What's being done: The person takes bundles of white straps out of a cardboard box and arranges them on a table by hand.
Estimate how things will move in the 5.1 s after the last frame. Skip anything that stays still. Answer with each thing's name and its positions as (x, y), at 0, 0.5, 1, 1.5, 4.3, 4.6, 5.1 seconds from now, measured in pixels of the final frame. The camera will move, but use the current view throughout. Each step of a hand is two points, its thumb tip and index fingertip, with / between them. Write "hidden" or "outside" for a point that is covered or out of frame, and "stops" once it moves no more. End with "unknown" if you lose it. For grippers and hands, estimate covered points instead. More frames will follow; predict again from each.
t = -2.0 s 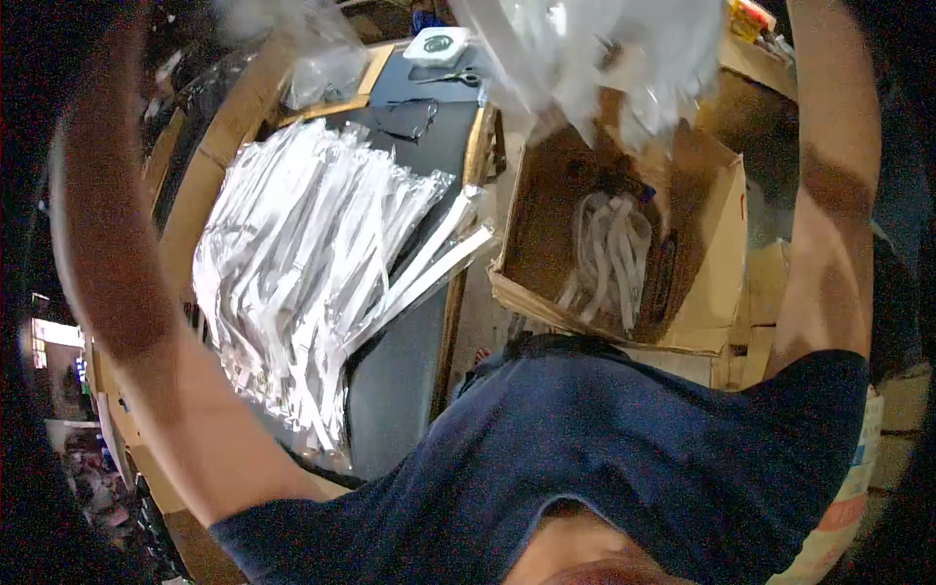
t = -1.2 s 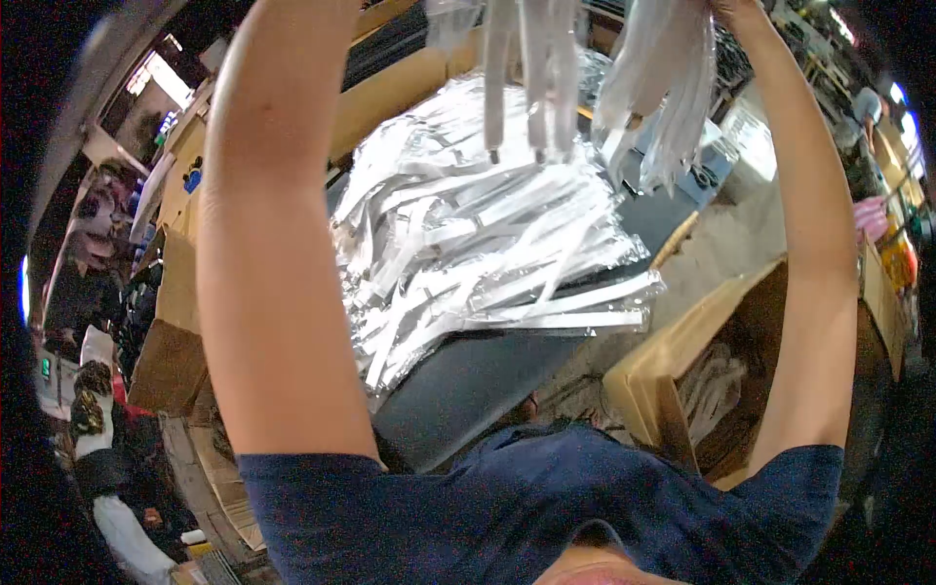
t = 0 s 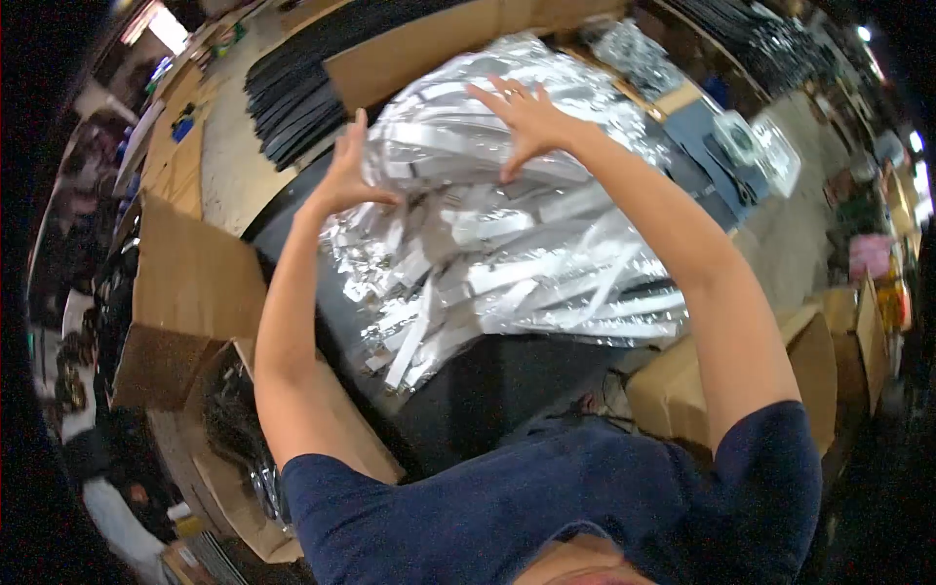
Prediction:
large bundle of bagged white straps: (468, 135) (562, 144) stops
medium bundle of bagged white straps: (722, 410) (722, 410) (712, 410) (709, 397) (825, 170) (736, 167) (598, 214)
left hand: (396, 201)/(360, 112) (469, 218)/(462, 104) (480, 155)/(450, 85) (461, 230)/(410, 158) unknown
right hand: (513, 174)/(474, 86) (789, 312)/(784, 265) (726, 402)/(736, 393) (693, 375)/(699, 379) (898, 341)/(901, 292) (837, 295)/(833, 268) (788, 322)/(787, 304)

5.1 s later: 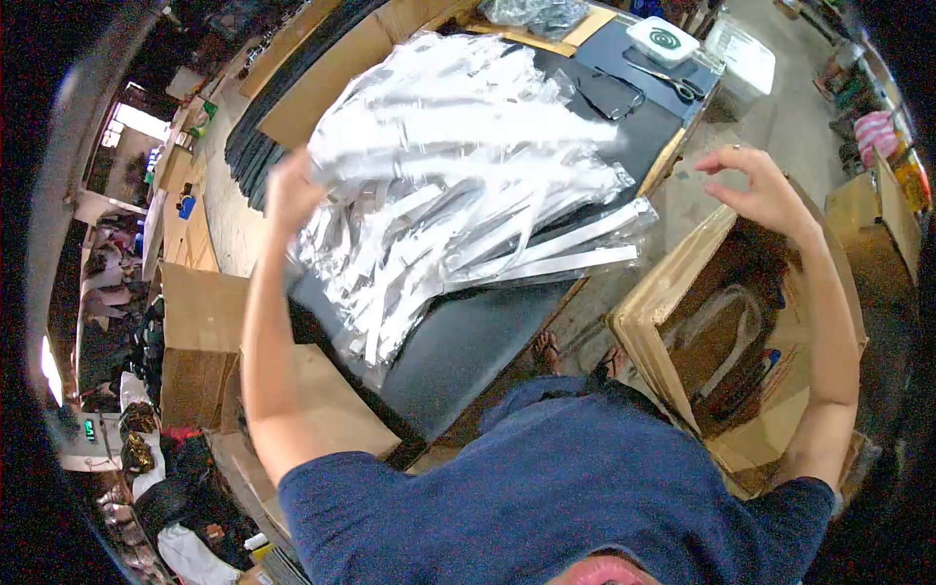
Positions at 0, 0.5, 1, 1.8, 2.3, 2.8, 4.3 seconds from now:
medium bundle of bagged white straps: (431, 158) (497, 245) (512, 232) stops
small bundle of bagged white straps: (727, 310) (727, 310) (729, 309) (772, 304) (849, 299) hidden (210, 267)
left hand: (328, 177)/(317, 159) (392, 275)/(370, 254) (374, 284)/(346, 241) (638, 231)/(661, 202) (858, 296)/(885, 295) unknown
right hand: (714, 189)/(705, 168) (765, 283)/(764, 265) (726, 347)/(730, 351) (784, 305)/(782, 309) (856, 269)/(825, 264) unknown

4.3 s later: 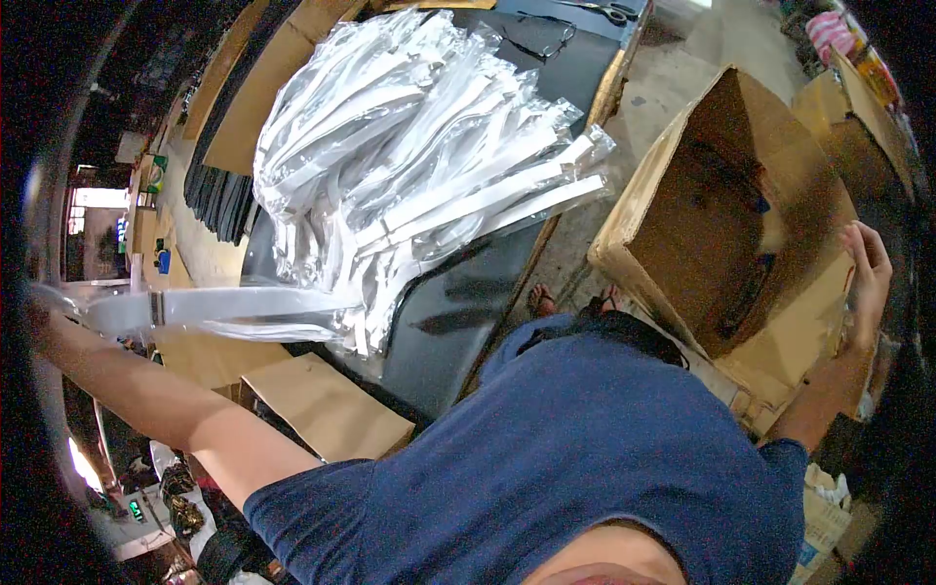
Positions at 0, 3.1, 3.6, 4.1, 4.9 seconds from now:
small bundle of bagged white straps: (183, 307) hidden hidden (883, 170) (833, 98)

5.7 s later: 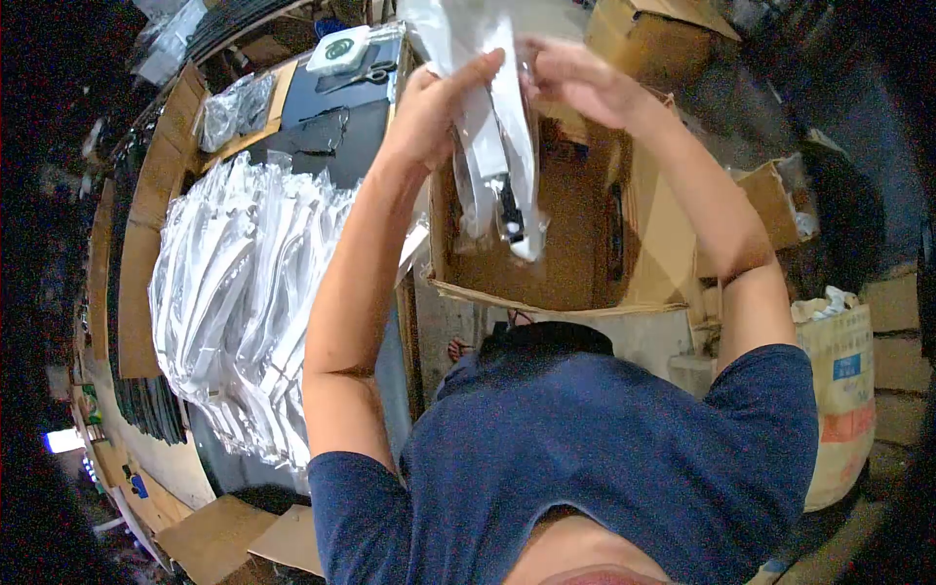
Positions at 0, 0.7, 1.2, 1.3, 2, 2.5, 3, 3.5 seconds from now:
small bundle of bagged white straps: (486, 117) (512, 161) (526, 228) (519, 235) (484, 222) stops
left hand: (500, 61)/(511, 69) (435, 127)/(453, 133) (382, 260)/(386, 247) (377, 269)/(379, 257) (391, 294)/(390, 285) (404, 307)/(399, 298) (410, 308)/(404, 296) (403, 308)/(398, 295)
right hand: (524, 65)/(501, 54) (520, 192)/(507, 192) (503, 220)/(512, 227) (495, 211)/(499, 220) (472, 237)/(478, 235) (487, 277)/(491, 273) (498, 276)/(506, 272) (478, 207)/(490, 200)

